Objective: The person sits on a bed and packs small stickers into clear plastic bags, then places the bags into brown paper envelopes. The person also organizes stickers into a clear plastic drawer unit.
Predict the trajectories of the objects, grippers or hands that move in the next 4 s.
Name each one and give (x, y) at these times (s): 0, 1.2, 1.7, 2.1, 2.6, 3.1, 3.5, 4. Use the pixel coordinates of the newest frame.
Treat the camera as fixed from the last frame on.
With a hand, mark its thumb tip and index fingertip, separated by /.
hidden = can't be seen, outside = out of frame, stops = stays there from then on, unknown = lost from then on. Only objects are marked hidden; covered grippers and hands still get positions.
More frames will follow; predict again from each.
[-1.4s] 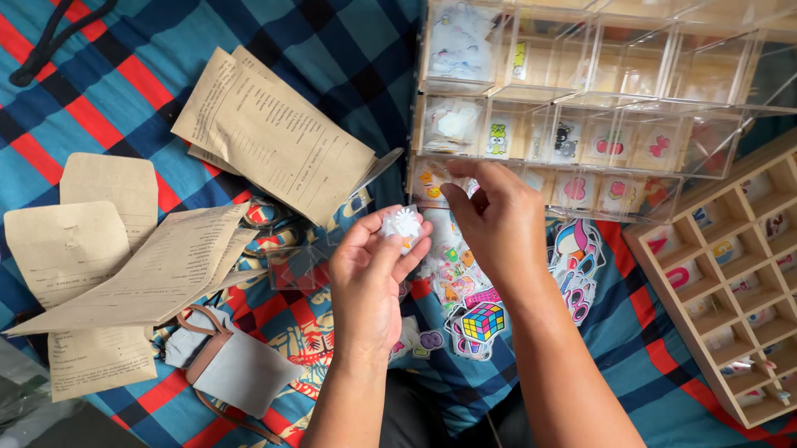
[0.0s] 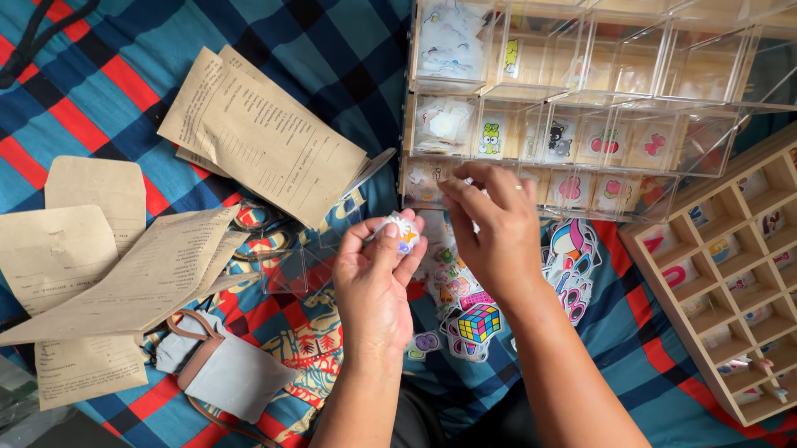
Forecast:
bunch of small white stickers: (398, 233) (423, 235) (414, 232) (456, 262) (446, 246) (444, 249) (443, 249) (484, 265)
left hand: (390, 227)/(389, 223) (402, 231)/(410, 219) (412, 242)/(409, 210) (460, 271)/(455, 239) (453, 251)/(445, 225) (456, 248)/(449, 230) (451, 251)/(441, 231) (498, 268)/(485, 244)
right hand: (448, 198)/(442, 185) (439, 228)/(447, 218) (457, 219)/(450, 197) (479, 271)/(486, 260) (477, 237)/(477, 225) (491, 252)/(498, 246) (492, 191)/(495, 170) (519, 264)/(515, 252)

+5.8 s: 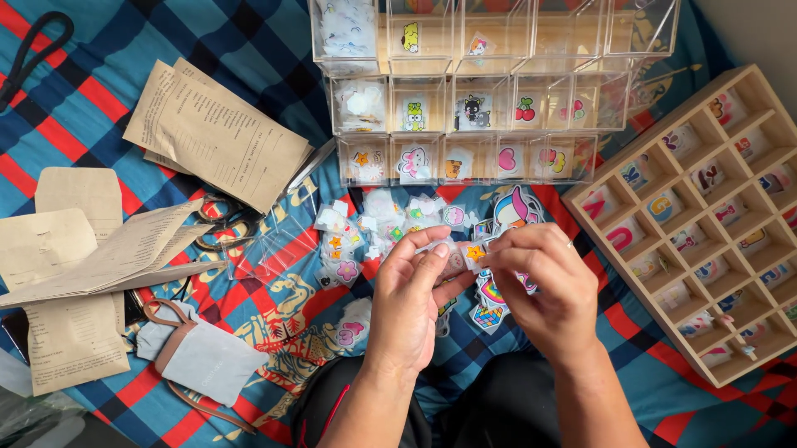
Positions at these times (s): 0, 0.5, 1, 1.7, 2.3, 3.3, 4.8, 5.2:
bunch of small white stickers: (446, 258) (439, 249) (395, 222) (330, 178) (381, 199) (422, 242) (439, 229) (475, 209)
left hand: (443, 247)/(447, 231) (448, 253)/(435, 223) (401, 228)/(389, 204) (350, 174)/(335, 160) (368, 207)/(383, 177) (445, 247)/(434, 216) (454, 239)/(449, 212) (494, 219)/(484, 188)
right hand: (492, 264)/(492, 258) (500, 256)/(514, 233) (427, 238)/(432, 230) (374, 167)/(389, 160) (438, 196)/(449, 173) (441, 235)/(451, 222) outside (561, 173)/(559, 161)

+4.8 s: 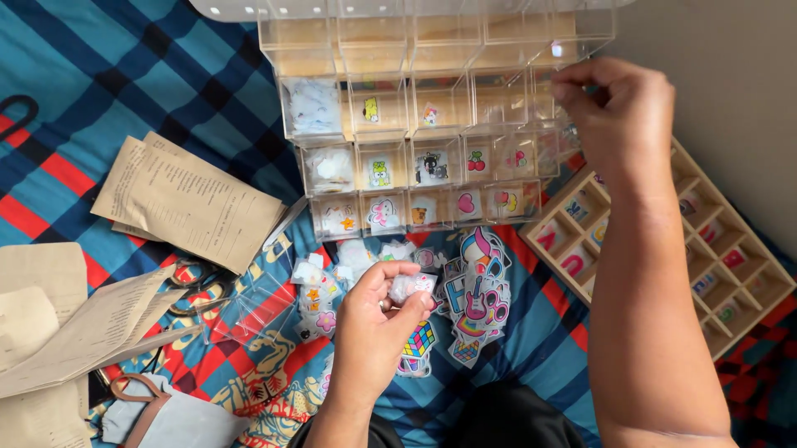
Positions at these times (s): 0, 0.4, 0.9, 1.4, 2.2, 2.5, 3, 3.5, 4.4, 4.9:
bunch of small white stickers: (411, 287) (442, 268) (460, 269) (467, 266) (426, 283) (365, 279) (357, 285) (373, 282) (385, 273) (345, 273)
left hand: (425, 296)/(419, 270) (459, 277)/(447, 248) (471, 271)/(468, 246) (485, 279)/(472, 247) (423, 287)/(427, 266) (359, 283)/(362, 261) (354, 292)/(359, 265) (378, 287)/(374, 262) (384, 282)/(379, 255) (347, 276)/(337, 250)
right hand: (561, 91)/(566, 80) (510, 235)/(508, 223) (519, 256)/(525, 247) (571, 206)/(578, 199) (585, 99)/(585, 92) (449, 233)/(452, 209) (397, 234)/(380, 215) (401, 271)/(404, 259) (486, 228)/(483, 214) (388, 264)/(393, 254)

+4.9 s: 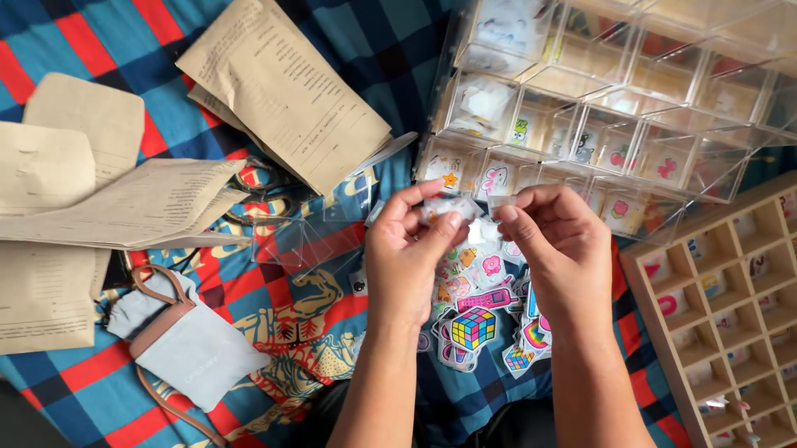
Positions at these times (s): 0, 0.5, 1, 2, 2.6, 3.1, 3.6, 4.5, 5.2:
bunch of small white stickers: (448, 210) (415, 210) (416, 210) (397, 200) (394, 197) (391, 196) (394, 199) (403, 204) (452, 213)
left hand: (455, 214)/(443, 183) (414, 205)/(405, 183) (428, 211)/(413, 171) (391, 201)/(388, 166) (393, 196)/(390, 166) (391, 193)/(390, 164) (392, 197)/(392, 169) (402, 204)/(404, 177) (435, 230)/(442, 173)
right hand: (508, 214)/(515, 205) (455, 178)/(458, 171) (443, 206)/(451, 196) (479, 193)/(464, 177) (450, 171)/(453, 160) (447, 177)/(461, 175) (533, 185)/(530, 185) outside (496, 239)/(503, 197)

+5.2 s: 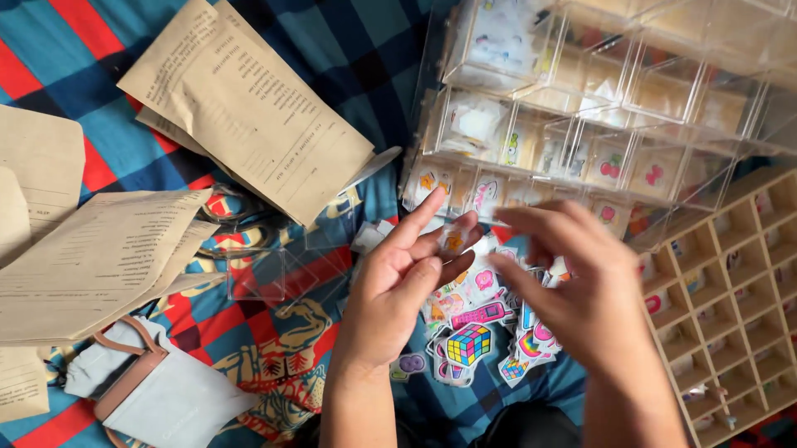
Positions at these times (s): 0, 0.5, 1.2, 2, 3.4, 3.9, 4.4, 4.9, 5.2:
bunch of small white stickers: (455, 239) (431, 230) hidden hidden hidden hidden hidden hidden hidden
small stack of cartoon stickers: (371, 236) hidden hidden (362, 206) hidden hidden outside outside (664, 401)
yellow cartoon sticker: hidden hidden hidden hidden hidden hidden hidden outside (680, 412)
left hand: (438, 259)/(440, 194) (417, 228)/(424, 225) (376, 233)/(371, 207) (404, 249)/(405, 242) unknown
right hand: (502, 265)/(510, 222) (482, 216)/(485, 200) (467, 201)/(469, 186) (497, 378)/(498, 353) unknown

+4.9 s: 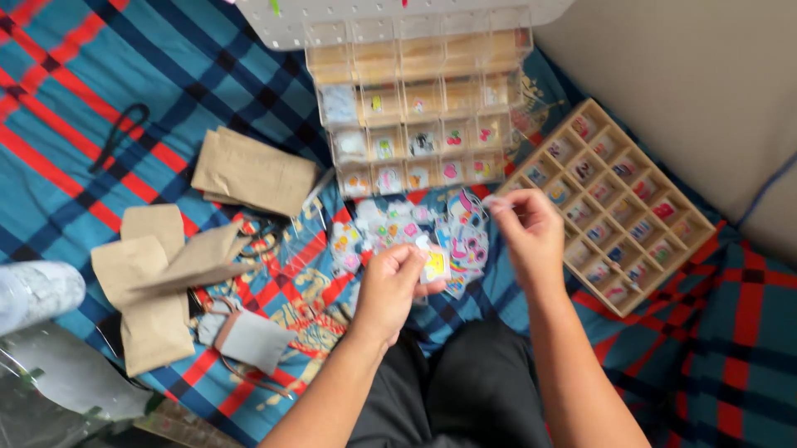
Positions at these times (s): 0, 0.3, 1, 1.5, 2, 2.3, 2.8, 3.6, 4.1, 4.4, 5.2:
small stack of cartoon stickers: (433, 260) (430, 236) (471, 184) (463, 164) (463, 150) (461, 154) (430, 169) (405, 116) (419, 68) (418, 73) (416, 84)
yellow cartoon sticker: (435, 263) (432, 238) (473, 189) (464, 164) (464, 149) (466, 152) (469, 168) (473, 180) (498, 179) (503, 178) (480, 178)
left hand: (421, 250)/(435, 260) (419, 228)/(431, 241) (471, 174)/(475, 184) (454, 154)/(466, 155) (456, 146)/(457, 137) (449, 150)/(454, 141) (424, 169)/(426, 160) (405, 124)/(394, 100) (411, 71)/(411, 63) (413, 75)/(419, 72) (467, 179)/(464, 173)
right hand: (497, 206)/(502, 203) (487, 157)/(492, 147) (479, 156)/(479, 155) (511, 80)/(504, 70) (504, 127)/(495, 122) (479, 147)/(484, 139) (479, 168)/(480, 151) (483, 181)/(488, 175) (509, 181)/(515, 176) (515, 179)/(520, 175) (492, 180)/(497, 174)

